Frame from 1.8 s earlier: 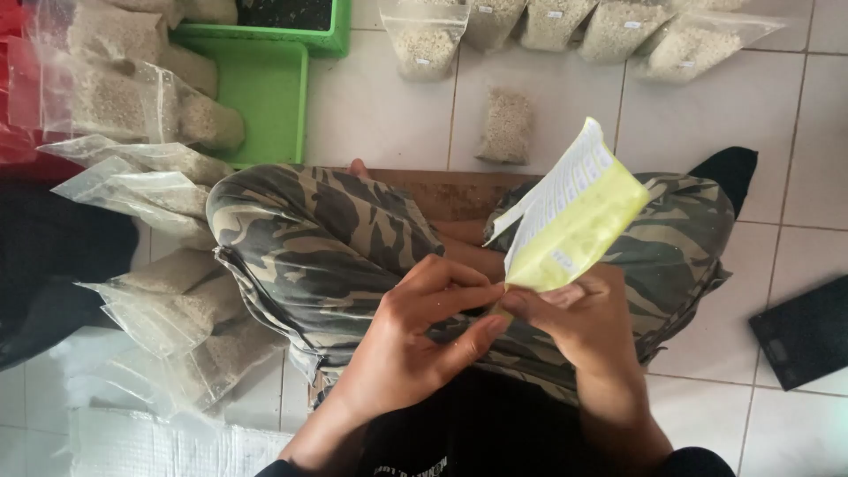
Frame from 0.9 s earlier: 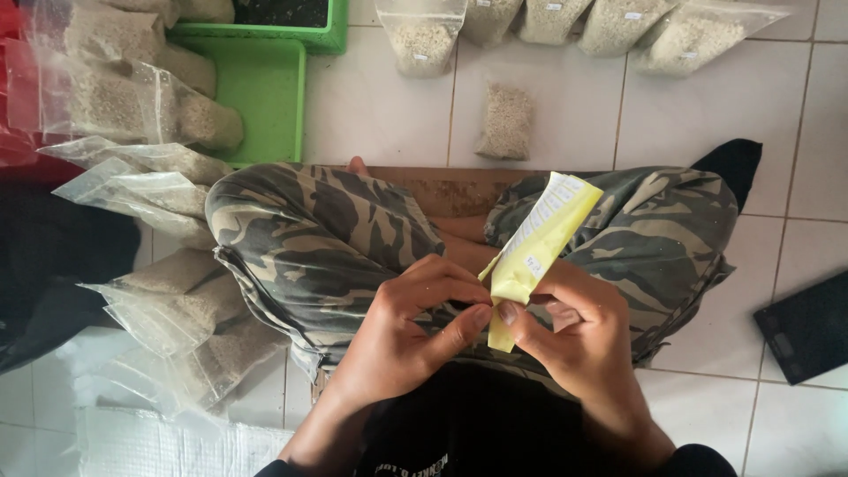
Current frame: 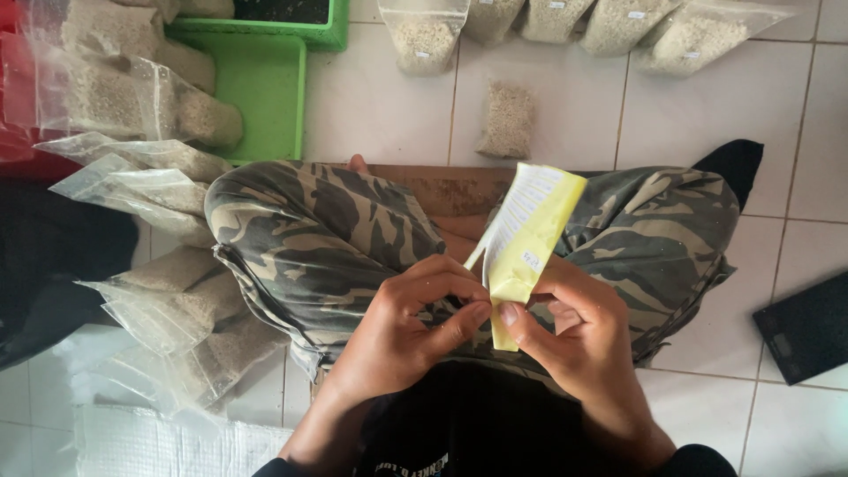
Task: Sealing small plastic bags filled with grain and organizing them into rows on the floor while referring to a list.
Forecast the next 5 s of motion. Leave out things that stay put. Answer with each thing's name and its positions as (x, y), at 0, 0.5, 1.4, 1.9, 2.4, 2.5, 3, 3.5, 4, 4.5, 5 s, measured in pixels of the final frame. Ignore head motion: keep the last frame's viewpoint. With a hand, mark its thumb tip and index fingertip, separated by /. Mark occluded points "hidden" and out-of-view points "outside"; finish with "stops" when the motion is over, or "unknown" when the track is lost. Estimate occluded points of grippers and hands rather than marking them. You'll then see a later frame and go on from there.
yellow-backed label sheet: (527, 241) (504, 239) (512, 246) (306, 278) (314, 279) stops
small white sticker: hidden hidden (411, 277) (152, 337) (440, 226) (456, 227) (472, 226) (481, 238) (531, 212) hidden hidden
small zip bag of grain: (507, 118) (507, 118) (507, 118) (507, 118) (507, 118) (507, 118) (507, 118) (507, 118) (507, 118) (507, 118) (497, 102)
left hand: (484, 317)/(486, 307) (476, 319)/(477, 312) (402, 288)/(409, 281) (128, 351)/(131, 345) (435, 231)/(432, 232) (449, 232)/(448, 236) (456, 246)/(476, 237) (461, 282)/(485, 249) (458, 229)/(474, 217) (479, 100)/(479, 96) (489, 101)/(471, 94)
right hand: (506, 320)/(508, 299) (513, 318)/(504, 296) (511, 288)/(497, 253) (375, 314)/(346, 284) (475, 250)/(477, 243) (472, 249)/(469, 242) (475, 245)/(480, 235) (492, 252)/(494, 249) (541, 214)/(541, 213) (518, 95)/(522, 97) (505, 97)/(513, 101)

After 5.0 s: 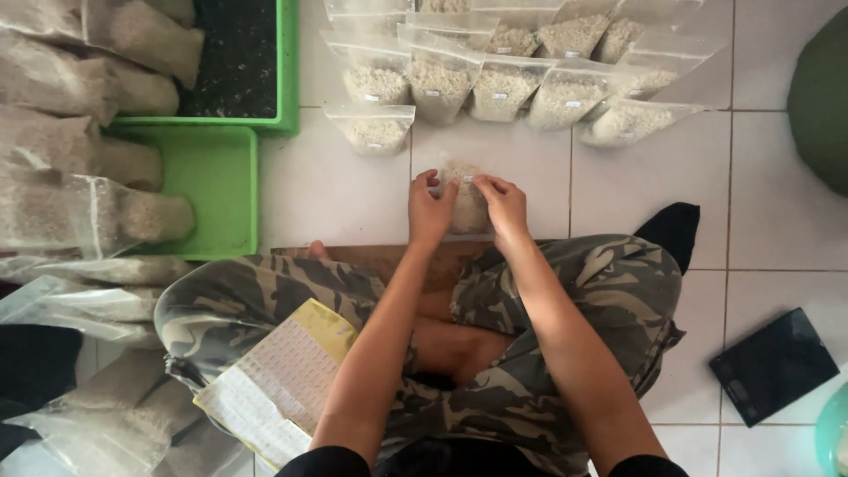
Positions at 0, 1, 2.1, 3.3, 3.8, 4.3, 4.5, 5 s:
small white sticker: hidden (469, 178) (466, 183) hidden (446, 180) (430, 153) (431, 153) (431, 139)
small zip bag of grain: (465, 196) (465, 189) (463, 195) (452, 219) (447, 175) (430, 141) (431, 142) (431, 132)
left hand: (455, 181)/(436, 172) (462, 177)/(439, 170) (459, 181)/(437, 172) (416, 192)/(412, 184) (284, 210)/(283, 199) (280, 193)/(282, 185) stops
right hand: (471, 178)/(478, 178) (470, 179)/(477, 181) (488, 174)/(502, 169) (501, 187)/(499, 183) (499, 151)/(498, 146) (484, 113)/(485, 112) (480, 114)/(485, 111) (457, 118)/(478, 100)

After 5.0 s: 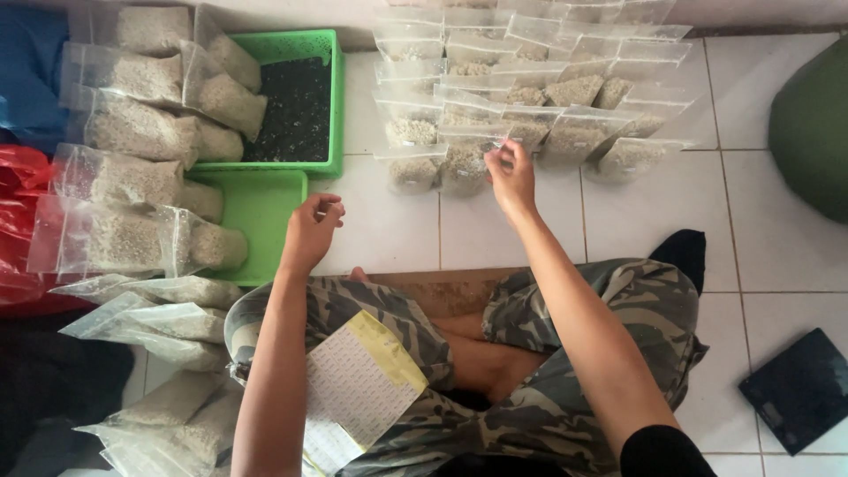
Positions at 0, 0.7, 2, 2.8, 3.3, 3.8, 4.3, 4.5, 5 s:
small zip bag of grain: (229, 98) (229, 98) (229, 98) (219, 100) (221, 91) (196, 102) (215, 152) (224, 155) (225, 154)
left hand: (339, 210)/(340, 205) (343, 208)/(345, 203) (334, 193)/(351, 204) (223, 103)/(218, 122) (220, 101)/(221, 108) (194, 118)/(186, 111) (188, 134)/(189, 130) (204, 137)/(204, 133) (213, 137)/(217, 133)
right hand: (486, 154)/(503, 141) (479, 186)/(503, 154) (528, 246)/(523, 241) (508, 266)/(512, 258) (502, 277)/(507, 270) (501, 268)/(506, 260) (316, 177)/(309, 162) (251, 133)/(232, 107) (247, 135)/(223, 116)

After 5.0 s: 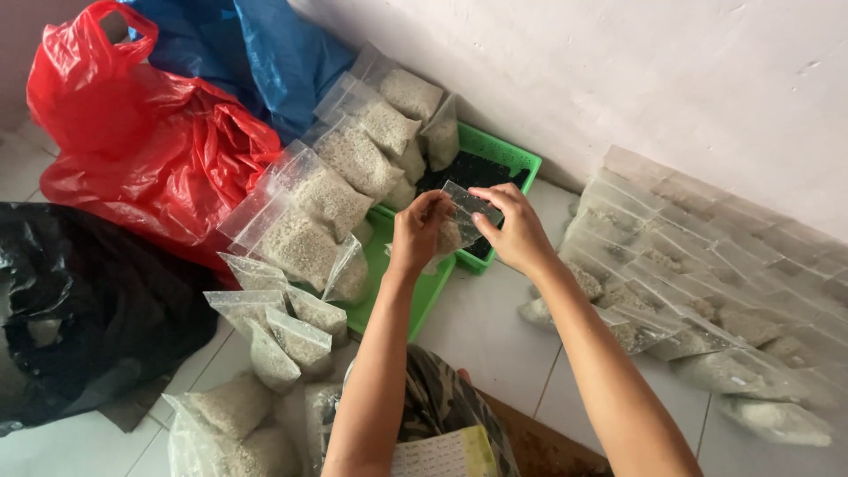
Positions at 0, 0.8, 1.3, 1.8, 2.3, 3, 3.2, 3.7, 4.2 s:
small zip bag of grain: (453, 223) (468, 221) (474, 219) (476, 221) (469, 211) (466, 212) (469, 211) (468, 214) (463, 226)
right hand: (477, 217)/(470, 193) (485, 215)/(475, 193) (486, 216)/(486, 198) (489, 218)/(476, 198) (485, 216)/(475, 198) (503, 215)/(514, 209) (513, 203)/(499, 193) (483, 209)/(477, 198) (475, 228)/(461, 202)

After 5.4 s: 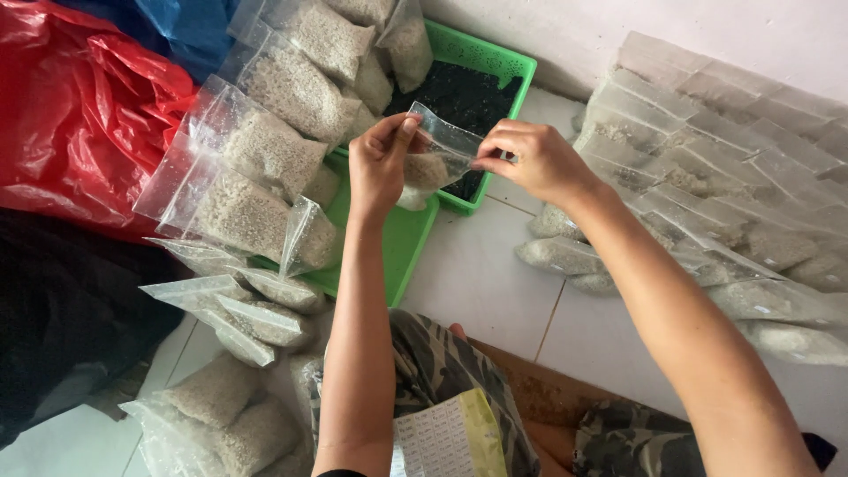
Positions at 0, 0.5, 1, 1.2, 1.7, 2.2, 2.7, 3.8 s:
left hand: (414, 122)/(422, 117) (418, 123)/(426, 118) (421, 127)/(429, 122) (427, 128)/(432, 120) (411, 121)/(417, 114) (406, 117)/(414, 112) (406, 117)/(414, 112) (442, 148)/(436, 120)
right hand: (478, 165)/(483, 161) (472, 166)/(507, 149) (470, 147)/(462, 130) (463, 153)/(455, 133) (449, 135)/(447, 131) (488, 120)/(476, 118) (469, 141)/(463, 104) (460, 154)/(464, 148)

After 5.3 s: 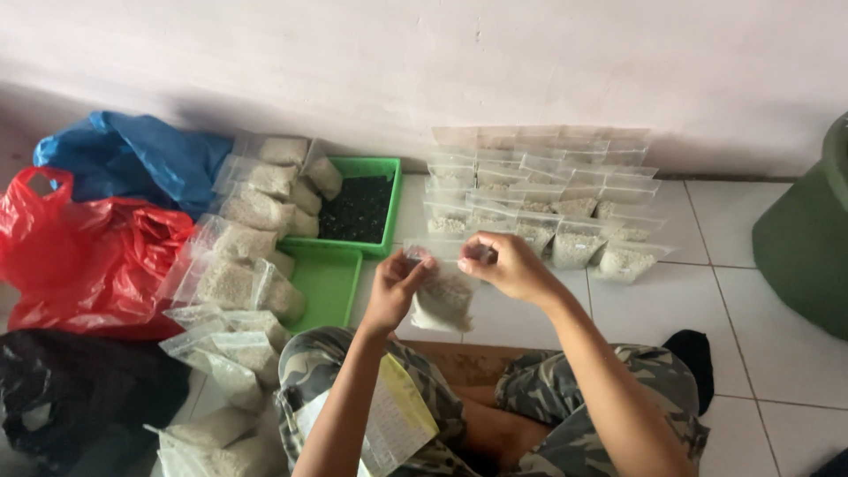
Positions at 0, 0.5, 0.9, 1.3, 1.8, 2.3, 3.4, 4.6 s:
small zip bag of grain: (441, 288) (417, 284) (402, 276) (381, 268) (354, 230) (352, 231) (340, 226) (335, 208)
left hand: (432, 262)/(432, 263) (405, 258)/(406, 258) (388, 256)/(388, 256) (362, 247)/(364, 247) (369, 237)/(365, 234) (363, 223)/(361, 237) (334, 221)/(346, 228) (347, 218)/(343, 218)
right hand: (463, 267)/(461, 260) (443, 258)/(442, 256) (422, 249)/(422, 247) (402, 244)/(404, 245) (358, 205)/(360, 202) (356, 209)/(365, 162) (360, 242)/(367, 215) (339, 188)/(350, 162)

